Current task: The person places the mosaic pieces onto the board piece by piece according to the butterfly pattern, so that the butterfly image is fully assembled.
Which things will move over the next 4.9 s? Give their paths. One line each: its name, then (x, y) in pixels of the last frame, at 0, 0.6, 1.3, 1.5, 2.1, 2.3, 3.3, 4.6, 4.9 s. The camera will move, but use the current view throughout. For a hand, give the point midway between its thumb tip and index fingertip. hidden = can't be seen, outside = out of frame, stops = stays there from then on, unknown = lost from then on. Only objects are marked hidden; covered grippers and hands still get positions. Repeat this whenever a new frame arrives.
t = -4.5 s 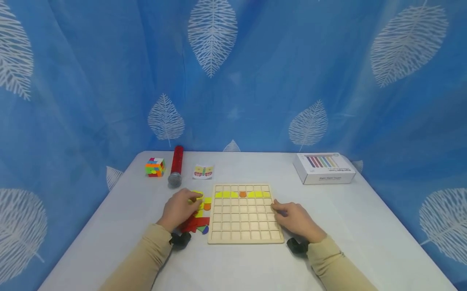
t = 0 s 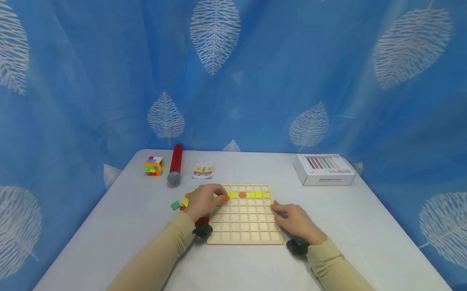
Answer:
left hand: (228, 199) (228, 201) (229, 203) (230, 204) (231, 204) (231, 203) (186, 206) (189, 207) (190, 207)

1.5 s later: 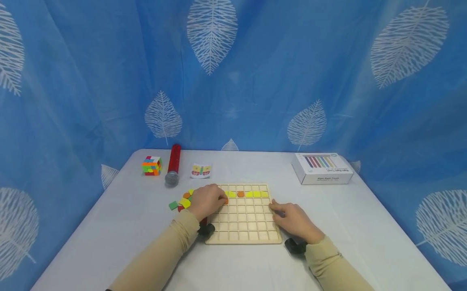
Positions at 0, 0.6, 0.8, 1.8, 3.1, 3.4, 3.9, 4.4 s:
yellow square tile: (185, 203) (185, 203) (185, 203) (185, 203) (187, 204) (187, 204) (189, 203) (222, 197)
left hand: (228, 203) (229, 204) (229, 202) (184, 206) (187, 207) (188, 207) (190, 201) (222, 195)

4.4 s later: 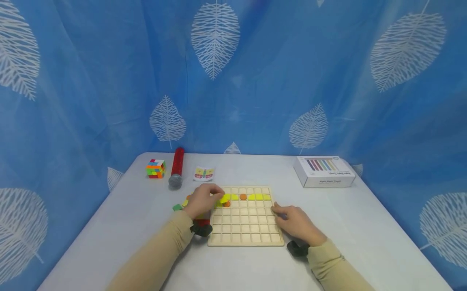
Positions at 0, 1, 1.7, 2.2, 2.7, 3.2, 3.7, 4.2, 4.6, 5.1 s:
yellow square tile: (225, 199) (235, 203) stops
green square tile: (177, 208) (177, 208) (177, 207) (177, 206) (200, 206) (238, 200) (244, 203) stops
left hand: (224, 196) (227, 199) (176, 210) (176, 209) (200, 204) (239, 200) (245, 201) (245, 202) (239, 201) (182, 199)

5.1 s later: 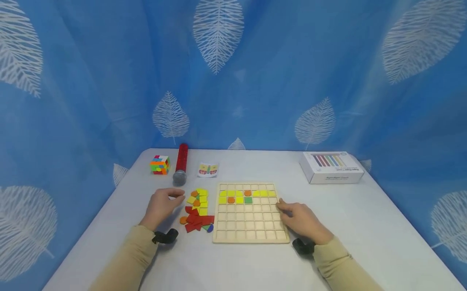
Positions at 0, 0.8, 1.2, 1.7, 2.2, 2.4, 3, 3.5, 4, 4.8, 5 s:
yellow square tile: (191, 200) (192, 199) (191, 199) (190, 199) (236, 194) (251, 196) (257, 199) stops
left hand: (186, 196) (190, 203) (188, 203) (188, 198) (236, 193) (251, 195) (256, 196) (257, 200) (237, 196) (191, 193) (195, 194)

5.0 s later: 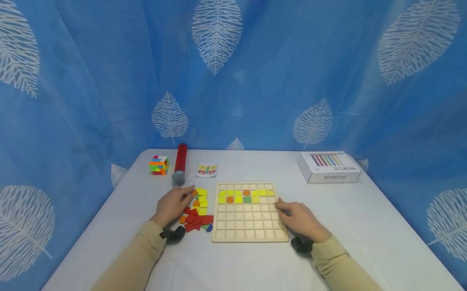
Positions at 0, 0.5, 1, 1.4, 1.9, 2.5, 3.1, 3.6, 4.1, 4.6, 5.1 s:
orange hexagon tile: (193, 193) (191, 196) (196, 193) (231, 196) (259, 198) (265, 200) stops
yellow square tile: (202, 198) (202, 198) (202, 198) (202, 198) (202, 198) (202, 198) (202, 198) (202, 198) (202, 197) (202, 197) (246, 196)
left hand: (194, 194) (192, 197) (197, 192) (232, 194) (260, 196) (266, 198) (223, 192) (203, 200) (202, 200) (202, 195) (246, 193)

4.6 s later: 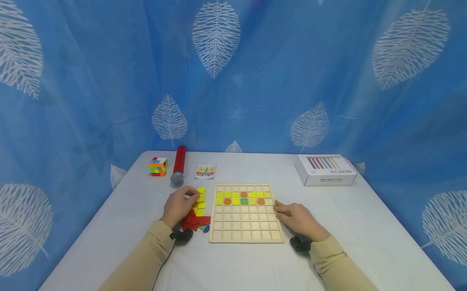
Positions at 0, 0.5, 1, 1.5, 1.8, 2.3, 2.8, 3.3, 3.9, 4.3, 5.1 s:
yellow square tile: (200, 198) (243, 197) (268, 199) stops
left hand: (200, 196) (243, 194) (268, 196) (269, 200) (269, 200) (222, 188) (194, 195) (205, 200) (200, 199) (199, 198) (209, 201)

